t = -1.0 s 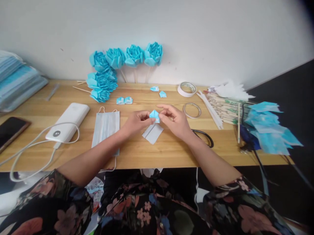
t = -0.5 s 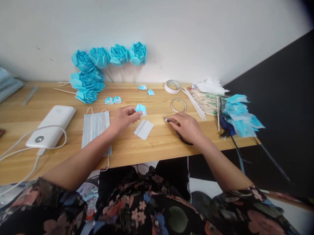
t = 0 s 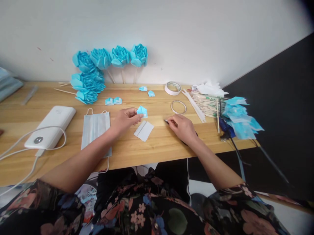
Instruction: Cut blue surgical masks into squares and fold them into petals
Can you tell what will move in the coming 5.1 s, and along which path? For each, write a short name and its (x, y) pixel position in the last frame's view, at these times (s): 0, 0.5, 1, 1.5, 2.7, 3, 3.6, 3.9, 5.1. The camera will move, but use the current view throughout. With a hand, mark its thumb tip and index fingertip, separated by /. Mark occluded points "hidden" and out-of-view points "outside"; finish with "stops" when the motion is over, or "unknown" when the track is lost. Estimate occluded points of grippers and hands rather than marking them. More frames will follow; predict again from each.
folded blue mask petal: (142, 112) (143, 112) (142, 112) (142, 112) (143, 111) (145, 111) (148, 117) (148, 114) (144, 111)
right hand: (170, 121)/(168, 123) (169, 109)/(166, 112) (150, 111)/(145, 113) (150, 111)/(145, 113) (148, 111)/(142, 103) (146, 116)/(141, 105) (146, 113)/(142, 104) (151, 105)/(146, 101) (149, 108)/(144, 102)

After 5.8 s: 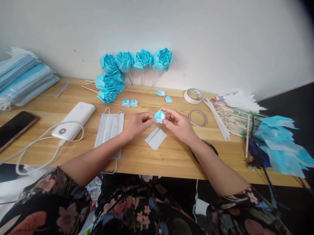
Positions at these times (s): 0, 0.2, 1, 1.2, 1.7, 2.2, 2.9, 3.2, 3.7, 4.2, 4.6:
folded blue mask petal: (159, 116) (159, 117) (158, 117) (159, 117) (160, 110) (143, 105) stops
white mask fabric square: (156, 138) (156, 138) (156, 138) (156, 138) (156, 138) (156, 138) (156, 138) (154, 138) (153, 127) (156, 142) (156, 142)
thin tape roll: (198, 118) (198, 118) (198, 118) (198, 118) (198, 118) (198, 118) (198, 118) (198, 118) (198, 118) (198, 119) (175, 122)
left hand: (156, 120)/(151, 124) (157, 121)/(152, 124) (157, 121)/(150, 126) (158, 121)/(151, 126) (158, 122)/(151, 132) (161, 128)/(149, 137) (151, 111)/(149, 122) (155, 115)/(152, 123) (153, 121)/(151, 121) (152, 116)/(154, 113) (162, 123)/(171, 115)
right hand: (163, 121)/(158, 109) (162, 122)/(157, 110) (162, 120)/(158, 112) (162, 122)/(157, 112) (163, 113)/(161, 105) (147, 104)/(145, 101) (159, 126)/(161, 128) (159, 126)/(157, 128) (152, 114)/(148, 116) (198, 127)/(195, 124) (184, 129)/(181, 131)

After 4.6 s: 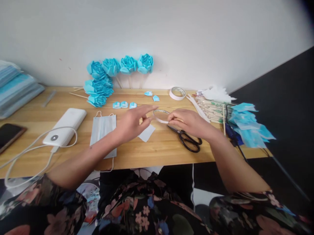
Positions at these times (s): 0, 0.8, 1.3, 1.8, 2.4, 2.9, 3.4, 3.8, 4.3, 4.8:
thin tape roll: (162, 116) (156, 111) (156, 111) (155, 111) (158, 114) (162, 116) (163, 117) (160, 115) (159, 116) (162, 117)
black scissors: (184, 137) (182, 136) (176, 143) (177, 148) (173, 143) (171, 140) (173, 139) (163, 159) (175, 143) (173, 139)
left hand: (150, 118)/(157, 110) (153, 115)/(152, 121) (151, 114)/(152, 122) (150, 114)/(153, 122) (152, 121)/(157, 126) (155, 126)/(157, 131) (157, 126)/(158, 131) (155, 119)/(154, 127) (154, 120)/(154, 129) (157, 123)/(154, 131)
right hand: (170, 121)/(168, 123) (185, 140)/(183, 132) (176, 143)/(172, 132) (185, 158)/(161, 139) (174, 142)/(153, 140) (169, 139)/(150, 139) (168, 137)/(153, 136) (155, 172)/(144, 157) (173, 142)/(155, 140) (168, 138)/(154, 138)

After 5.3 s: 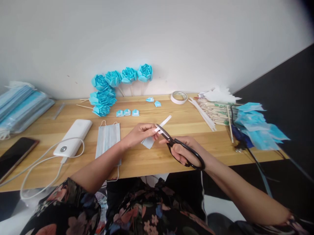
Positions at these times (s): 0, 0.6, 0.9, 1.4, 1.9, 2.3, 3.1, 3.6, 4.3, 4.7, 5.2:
black scissors: (178, 146) (167, 166) (179, 147) (179, 145) (177, 146) (177, 147) (176, 145) (177, 144) (177, 149) stops
left hand: (159, 130)/(157, 137) (156, 125)/(155, 134) (154, 122)/(155, 134) (155, 128)/(157, 128) (155, 124)/(157, 134) (156, 127)/(157, 134) (156, 129)/(158, 135) (154, 128)/(159, 134) (155, 125)/(155, 135) (154, 123)/(155, 135) (152, 122)/(156, 130)
right hand: (170, 145)/(158, 145) (157, 175)/(146, 165) (179, 146)/(161, 147) (177, 142)/(162, 143) (174, 144)/(160, 145) (172, 145)/(159, 146) (169, 144)/(157, 145) (172, 142)/(159, 144) (178, 158)/(159, 150) (193, 152)/(162, 146) (184, 148)/(161, 148)

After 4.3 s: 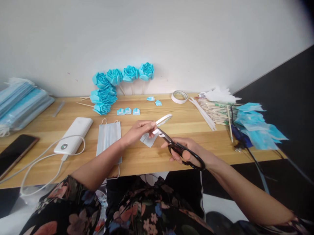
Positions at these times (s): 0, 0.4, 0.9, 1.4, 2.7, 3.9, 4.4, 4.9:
black scissors: (178, 148) (182, 148) (181, 147) (183, 147) (183, 144) (187, 143) (192, 145) (216, 160)
left hand: (157, 123)/(156, 133) (155, 121)/(157, 133) (154, 120)/(157, 129) (155, 121)/(154, 129) (162, 132)/(160, 133) (163, 137)/(161, 135) (163, 134)/(163, 136) (161, 128)/(160, 133)
right hand: (180, 156)/(160, 148) (194, 150)/(164, 144) (186, 146)/(162, 147) (187, 144)/(164, 145) (176, 142)/(157, 146) (176, 140)/(162, 150) (175, 140)/(159, 147) (174, 163)/(160, 145)

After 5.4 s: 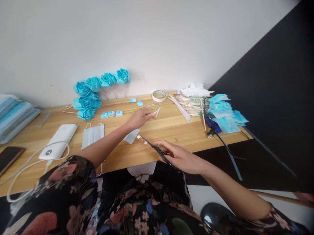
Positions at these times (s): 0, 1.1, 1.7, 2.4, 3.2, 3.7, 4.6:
white mask fabric square: (131, 136) (131, 136) (128, 135) (126, 143) (118, 124) (118, 119) (112, 116)
thin tape roll: (153, 110) (164, 109) stops
black scissors: (159, 152) (150, 132) (147, 128) stops
left hand: (155, 114)/(153, 119) (118, 123)/(120, 120) (127, 125)/(131, 124) (120, 123)/(123, 120) (121, 123)/(122, 123) (118, 119)/(121, 121) (115, 117)/(119, 116)
right hand: (156, 158)/(149, 146) (158, 125)/(159, 126) (133, 127)/(135, 128) (123, 122)/(123, 123) (118, 115)/(115, 111) (122, 114)/(125, 117) (122, 119)/(120, 117)

